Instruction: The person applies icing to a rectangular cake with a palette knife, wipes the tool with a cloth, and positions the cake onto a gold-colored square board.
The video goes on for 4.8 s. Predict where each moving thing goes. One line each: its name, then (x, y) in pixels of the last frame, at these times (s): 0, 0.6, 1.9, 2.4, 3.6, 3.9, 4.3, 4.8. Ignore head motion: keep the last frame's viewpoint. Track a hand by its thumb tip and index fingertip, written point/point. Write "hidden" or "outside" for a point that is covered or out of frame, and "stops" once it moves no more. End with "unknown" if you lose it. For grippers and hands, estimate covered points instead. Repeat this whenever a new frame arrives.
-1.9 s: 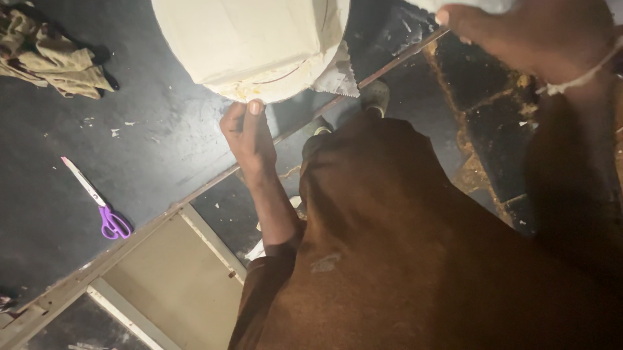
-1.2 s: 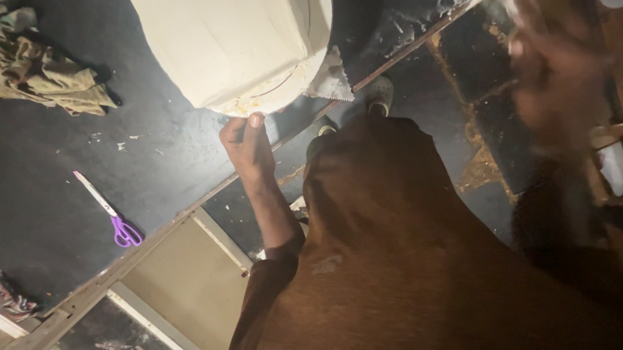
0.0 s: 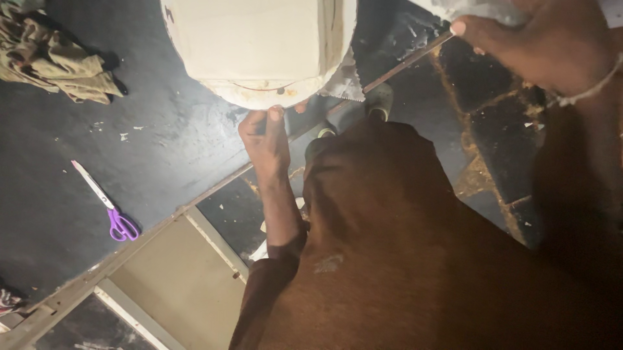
white iced rectangular cake: (253, 34) (250, 29) (240, 17) (244, 44) (252, 29) (255, 38) (251, 34) (244, 30)
round white cake turntable with red base: (259, 44) (259, 37) (248, 28) (254, 52) (259, 39) (262, 47) (259, 45) (252, 40)
long metal palette knife: (467, 10) (422, 120) (496, 25) (483, 81) outside (438, 6) (429, 49) (459, 84)
left hand: (277, 105)/(291, 95) (282, 106)/(295, 93) (283, 95)/(289, 84) (299, 103)/(306, 82) (266, 105)/(281, 97) (274, 110)/(286, 100) (280, 108)/(287, 93) (278, 106)/(284, 92)
right hand: (460, 30)/(471, 16) (472, 144)/(462, 113) (476, 63)/(495, 24) (512, 115)/(514, 102) (468, 28)/outside (472, 43)/outside (464, 89)/(464, 51) (507, 115)/(498, 91)

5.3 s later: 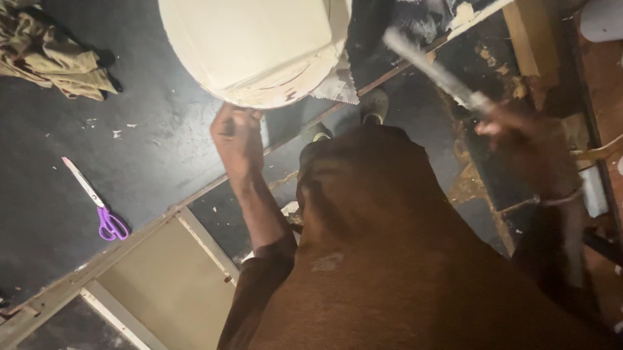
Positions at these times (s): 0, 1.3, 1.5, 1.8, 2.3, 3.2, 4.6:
white iced rectangular cake: (248, 31) (245, 36) (244, 37) (237, 38) (240, 36) (255, 35) (234, 44)
long metal palette knife: (448, 80) (415, 62) (404, 105) (452, 64) (455, 54) (427, 38) (441, 25)
left hand: (241, 108)/(255, 99) (285, 111)/(285, 101) (286, 112)/(287, 102) (285, 111)/(284, 97) (288, 111)/(290, 94) (303, 108)/(303, 89) (275, 109)/(277, 96)
right hand: (494, 120)/(480, 101) (459, 105)/(457, 74) (452, 135)/(442, 107) (484, 129)/(483, 96) (495, 108)/(493, 78) (467, 80)/(462, 45) (478, 60)/(477, 44)

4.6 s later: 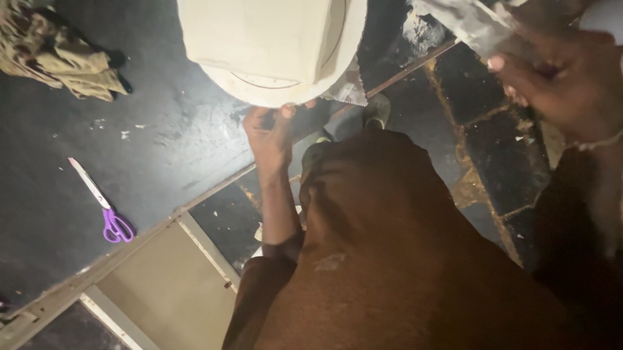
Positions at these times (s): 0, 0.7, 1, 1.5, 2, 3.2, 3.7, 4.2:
white iced rectangular cake: (255, 34) (266, 42) (288, 35) (260, 39) (269, 37) (261, 43) (288, 40) (278, 43)
round white cake turntable with red base: (273, 42) (272, 48) (287, 42) (276, 46) (272, 46) (274, 49) (287, 48) (280, 50)
long metal palette knife: (467, 21) (448, 98) (453, 113) (489, 31) (452, 35) (474, 36) (494, 30) (439, 123)
left hand: (293, 103)/(296, 89) (322, 115)/(314, 87) (253, 103)/(267, 94) (284, 108)/(296, 95) (305, 111)/(305, 95) (273, 114)/(285, 102) (290, 107)/(294, 99) (329, 120)/(318, 101)
right hand: (505, 59)/(504, 43) (510, 135)/(496, 110) (497, 146)/(483, 133) (523, 74)/(526, 53) (502, 76)/(498, 38) (515, 81)/(507, 43) (535, 92)/(534, 87) (511, 156)/(500, 137)

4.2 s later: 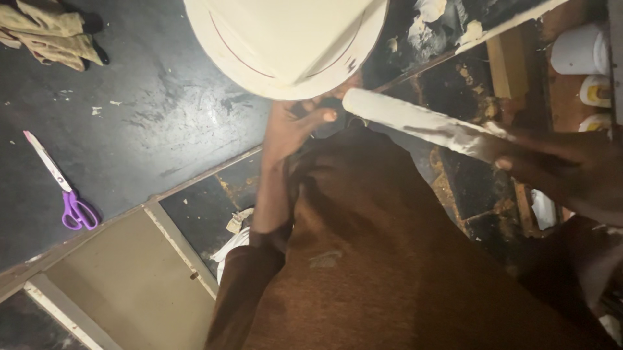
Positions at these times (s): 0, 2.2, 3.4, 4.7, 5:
white iced rectangular cake: (287, 27) outside stops
round white cake turntable with red base: (286, 35) outside stops
long metal palette knife: (438, 128) (313, 73) (349, 44) (464, 59) (510, 46)
stained khaki cloth: (47, 34) outside outside (147, 67) (172, 52)
left hand: (335, 113)/(325, 93) outside (8, 100)/outside (146, 76)/(109, 56) (157, 65)/(118, 54)
right hand: (504, 165)/(493, 147) (315, 125)/(319, 114) (319, 143)/(308, 129) (451, 81)/(468, 67) (501, 67)/(515, 51)

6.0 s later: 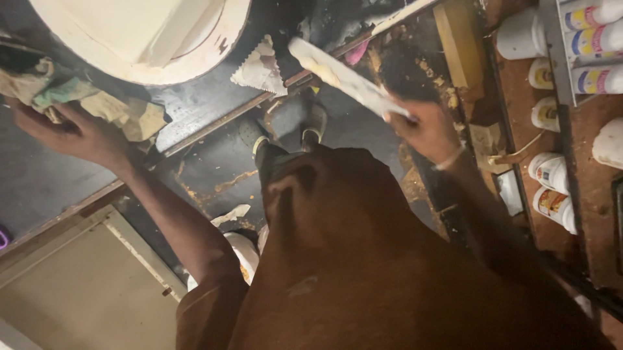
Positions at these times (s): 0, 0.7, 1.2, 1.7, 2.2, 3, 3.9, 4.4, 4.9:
long metal palette knife: (352, 84) (375, 37) outside (588, 1) (591, 11) (469, 98) (9, 145) (129, 138) outside
stained khaki cloth: (78, 95) (75, 91) (87, 79) (106, 79) (100, 60) (107, 78) (80, 134) outside (33, 162)
left hand: (55, 103)/(14, 98) (46, 92)/outside (53, 72)/outside (48, 50)/(14, 63) (41, 37)/(14, 43) (103, 76)/(42, 64) (103, 146)/(69, 146) outside (51, 155)/(14, 159)
right hand: (391, 116)/(390, 89) (407, 89)/(412, 59) outside unknown

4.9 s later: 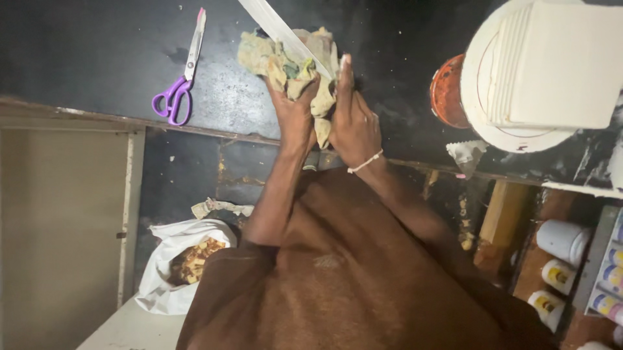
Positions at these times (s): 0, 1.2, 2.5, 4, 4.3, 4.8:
long metal palette knife: (295, 44) outside (405, 32) (455, 262) (434, 279) (423, 288)
stained khaki cloth: (292, 70) outside (355, 16) (448, 78) stops
left hand: (317, 81)/(275, 54) (157, 14)/outside (322, 14)/outside (413, 134)/(419, 130) (409, 134)/(423, 109) (402, 70)/(410, 47)
right hand: (336, 104)/(353, 60) (311, 89)/(312, 43) (401, 124)/(419, 99) (452, 255)/(453, 263) (417, 278)/(419, 284) (406, 296)/(408, 299)

